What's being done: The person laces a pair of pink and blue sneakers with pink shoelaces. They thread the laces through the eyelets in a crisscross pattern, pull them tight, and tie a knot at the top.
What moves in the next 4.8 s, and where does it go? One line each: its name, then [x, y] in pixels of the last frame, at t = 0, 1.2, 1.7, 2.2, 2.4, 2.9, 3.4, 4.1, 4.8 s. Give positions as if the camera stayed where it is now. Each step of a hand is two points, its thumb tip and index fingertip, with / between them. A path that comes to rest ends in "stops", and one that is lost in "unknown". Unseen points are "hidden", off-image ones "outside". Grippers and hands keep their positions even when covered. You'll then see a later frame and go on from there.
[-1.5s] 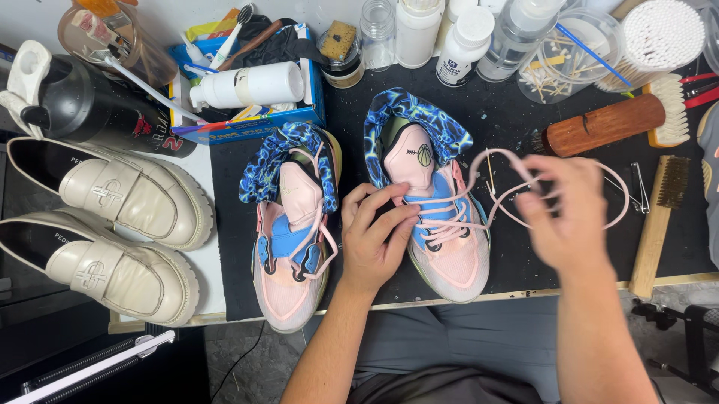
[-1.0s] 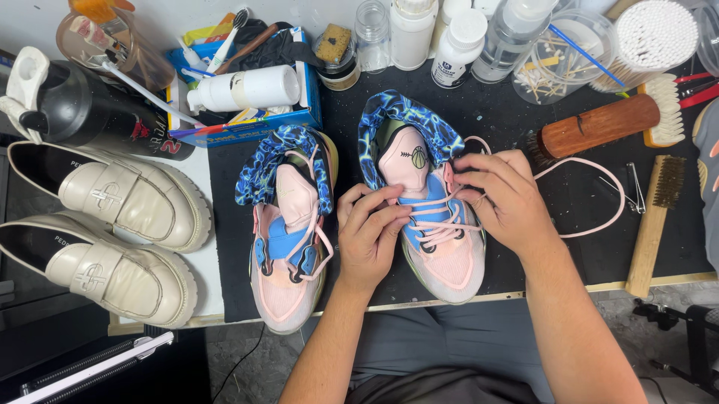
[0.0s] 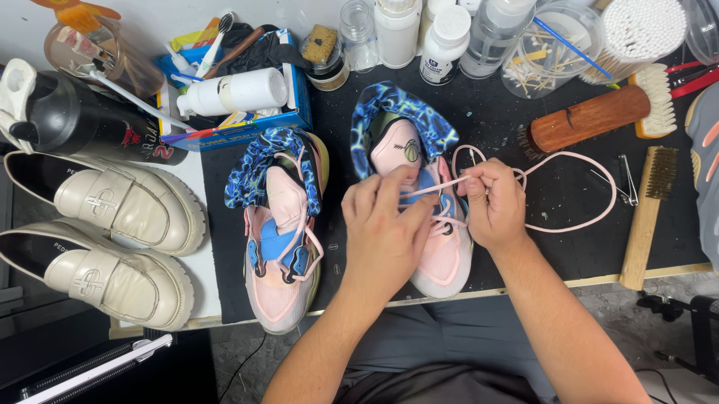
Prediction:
pink shoelace: [466, 180] [469, 186] [473, 179] [476, 179] [488, 178] [472, 174] [465, 184] [464, 181] [473, 178]
left hand: [428, 216]/[428, 199] [422, 226]/[405, 195] [404, 215]/[396, 200] [395, 211]/[397, 196] [398, 209]/[399, 193] [403, 208]/[403, 198] [401, 201]/[395, 192] [392, 204]/[389, 199] [398, 193]/[401, 179]
right hand: [466, 178]/[471, 172] [472, 181]/[479, 177] [477, 175]/[481, 172] [485, 175]/[489, 172] [499, 173]/[506, 171] [473, 182]/[477, 168] [459, 190]/[462, 174] [472, 176]/[474, 179] [493, 173]/[497, 179]

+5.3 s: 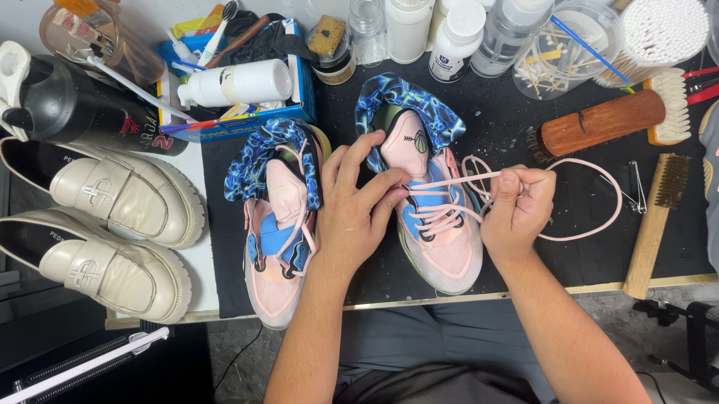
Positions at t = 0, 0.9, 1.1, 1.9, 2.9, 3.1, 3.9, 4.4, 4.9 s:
pink and blue sneaker with basketball logo: [424, 186] [424, 186] [424, 186] [407, 182] [399, 183] stops
pink shoelace: [485, 176] [440, 218] [445, 214] [456, 228] [443, 230] [442, 230] [431, 226] [418, 218] [379, 206]
left hand: [404, 192]/[405, 179] [319, 245]/[323, 234] [288, 245]/[286, 236] [406, 203]/[405, 192] [425, 200]/[417, 184] [424, 200]/[417, 183] [410, 192]/[418, 175] [390, 198]/[394, 188] [200, 260]/[197, 267]
right hand: [506, 174]/[513, 177] [513, 215]/[511, 199] [492, 222]/[489, 206] [488, 218]/[497, 214] [449, 188]/[453, 184] [441, 189]/[446, 185] [426, 189]/[432, 186] [423, 189]/[418, 175] [428, 185]/[425, 180]

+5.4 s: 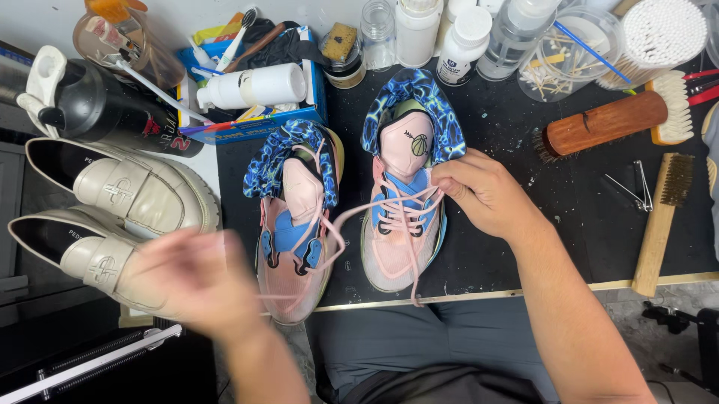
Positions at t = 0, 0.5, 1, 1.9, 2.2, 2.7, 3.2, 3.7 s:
pink and blue sneaker with basketball logo: [408, 181] [421, 180] stops
pink shoelace: [388, 204] [441, 211] [420, 199] [428, 207] stops
left hand: [220, 238]/[208, 237] [436, 187]/[434, 178] [386, 157]/[391, 158] [414, 136]/[398, 104] [437, 138]/[418, 115] [431, 140]/[429, 113] [425, 156]/[429, 141] [432, 133]/[412, 122]
right hand: [440, 183]/[434, 179] [471, 179]/[447, 168] [459, 187]/[444, 166] [445, 187]/[452, 152] [439, 188]/[454, 152] [445, 183]/[458, 148] [441, 185]/[458, 163] [440, 184]/[449, 150]

